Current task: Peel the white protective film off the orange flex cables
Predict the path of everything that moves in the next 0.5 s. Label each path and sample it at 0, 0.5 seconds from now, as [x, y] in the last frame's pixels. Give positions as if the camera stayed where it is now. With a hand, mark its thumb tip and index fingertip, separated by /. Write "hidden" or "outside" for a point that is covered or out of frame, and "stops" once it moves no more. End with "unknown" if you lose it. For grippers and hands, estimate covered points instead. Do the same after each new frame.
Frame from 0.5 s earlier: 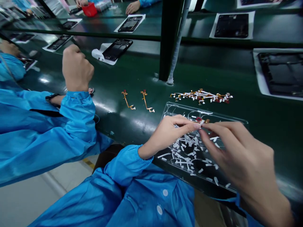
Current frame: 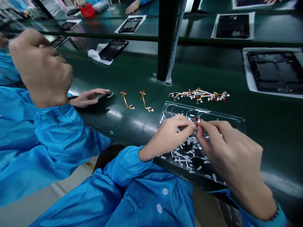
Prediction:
left hand: [197, 126]/[201, 131] [188, 122]/[190, 126]
right hand: [200, 132]/[200, 127] [213, 133]/[214, 130]

